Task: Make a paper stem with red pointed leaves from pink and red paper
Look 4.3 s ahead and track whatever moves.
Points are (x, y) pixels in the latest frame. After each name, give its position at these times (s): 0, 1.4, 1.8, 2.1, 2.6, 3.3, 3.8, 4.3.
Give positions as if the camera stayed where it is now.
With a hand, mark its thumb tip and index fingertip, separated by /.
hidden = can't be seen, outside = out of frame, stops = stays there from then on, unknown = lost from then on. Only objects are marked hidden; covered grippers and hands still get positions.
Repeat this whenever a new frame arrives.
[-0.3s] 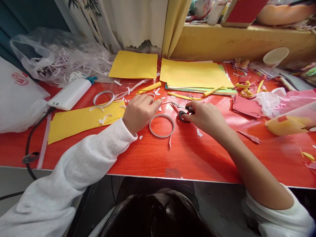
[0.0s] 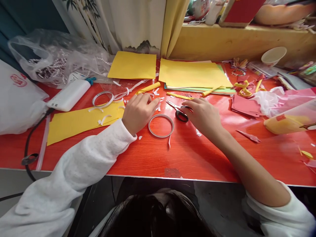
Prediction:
rolled red paper leaf: hidden (169, 111) (169, 111) (170, 111) (169, 106) (171, 103) (173, 106) (173, 108)
white tape backing strip: hidden (170, 110) (170, 111) (171, 111) (169, 104) (169, 99) (173, 103) (173, 105)
left hand: (158, 104)/(159, 100) (168, 114)/(172, 103) (168, 115)/(172, 104) (168, 115)/(173, 104) (167, 113)/(177, 100) (167, 113)/(172, 103) (168, 114)/(170, 111) (168, 115)/(169, 114)
right hand: (183, 109)/(181, 111) (176, 115)/(168, 104) (176, 116)/(167, 106) (178, 116)/(167, 108) (173, 114)/(169, 117) (173, 114)/(169, 116) (173, 116)/(170, 120) (172, 117)/(170, 121)

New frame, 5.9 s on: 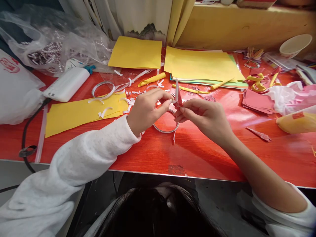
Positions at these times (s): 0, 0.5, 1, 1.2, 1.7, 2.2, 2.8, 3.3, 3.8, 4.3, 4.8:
rolled red paper leaf: (178, 97) (173, 103) (171, 104) (170, 106) (171, 108) (163, 93) (218, 86) (233, 97) (244, 105) (235, 112) (231, 112)
white tape backing strip: (176, 94) (143, 76) hidden hidden hidden hidden hidden hidden hidden hidden hidden
left hand: (169, 100)/(171, 104) (143, 74)/(138, 80) (148, 79)/(144, 81) (166, 91)/(167, 91) (170, 94)/(172, 94) (159, 76)/(161, 84) (163, 81)/(172, 84) (166, 90)/(168, 95) (167, 94)/(169, 96) (168, 95)/(170, 97) (169, 97)/(170, 98)
right hand: (181, 109)/(177, 113) (178, 110)/(175, 114) (178, 113)/(174, 115) (177, 116)/(172, 118) (178, 120)/(172, 122) (179, 118)/(169, 101) (217, 91)/(212, 92) (266, 107)/(264, 97) (251, 107)/(244, 103) (241, 111)/(244, 99) (233, 114)/(231, 108)

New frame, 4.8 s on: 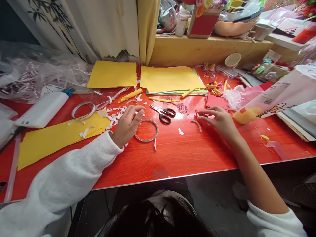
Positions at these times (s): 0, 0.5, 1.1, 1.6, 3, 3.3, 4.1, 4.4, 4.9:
rolled red paper leaf: (199, 115) (201, 117) (202, 117) (203, 115) (205, 123) stops
left hand: (142, 111)/(146, 111) (143, 111)/(147, 111) (143, 111)/(146, 111) (143, 111)/(147, 111) (144, 112)/(146, 119) (144, 113)/(148, 116) (145, 114)/(149, 119) stops
right hand: (200, 116)/(199, 112) (203, 115)/(201, 111) (202, 114)/(201, 116) (205, 112)/(204, 112) (212, 111)/(206, 111) (222, 104)/(223, 97) (217, 101)/(212, 97) (210, 106)/(211, 98) (216, 103)/(211, 98)

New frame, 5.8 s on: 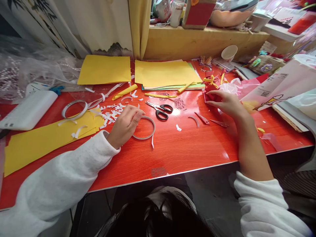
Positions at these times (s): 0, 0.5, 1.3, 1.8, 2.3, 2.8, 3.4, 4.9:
pink paper square: (211, 96) (211, 95) (213, 92) (217, 90) (213, 91) (213, 92) (217, 90) (212, 94)
right hand: (207, 103)/(207, 94) (215, 98)/(208, 93) (211, 98)/(208, 99) (215, 95)/(215, 97) (208, 101)/(209, 99) (212, 99)/(209, 98) (215, 96)/(216, 96) (205, 101)/(206, 99)

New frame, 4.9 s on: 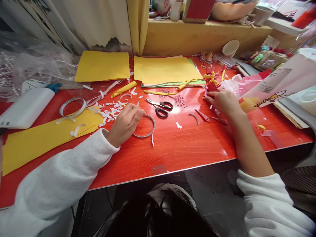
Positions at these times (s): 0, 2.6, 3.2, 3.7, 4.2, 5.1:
pink paper square: (212, 91) (210, 91) (205, 94) (177, 107) (137, 101) (132, 100)
right hand: (205, 98)/(207, 96) (218, 83)/(217, 84) (214, 84)/(212, 86) (192, 76)/(187, 84) (147, 89)/(145, 97) (144, 96)/(138, 94)

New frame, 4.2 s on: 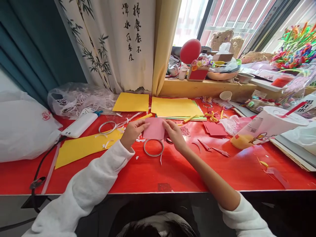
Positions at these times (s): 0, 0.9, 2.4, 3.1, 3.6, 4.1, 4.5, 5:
pink paper square: (154, 128) (151, 127) (156, 145) (155, 147) (155, 145) (155, 149) (155, 148) (157, 150)
left hand: (152, 124)/(152, 125) (148, 126)/(151, 119) (154, 133)/(157, 130) (154, 134)/(156, 134) (155, 130)/(152, 138) (156, 131)/(151, 140) (153, 132)/(152, 139) (156, 134)/(156, 136)
right hand: (162, 122)/(160, 126) (160, 126)/(156, 124) (157, 132)/(155, 135) (155, 132)/(155, 138) (158, 132)/(157, 135) (157, 136)/(154, 137) (154, 134)/(158, 140) (156, 132)/(159, 140)

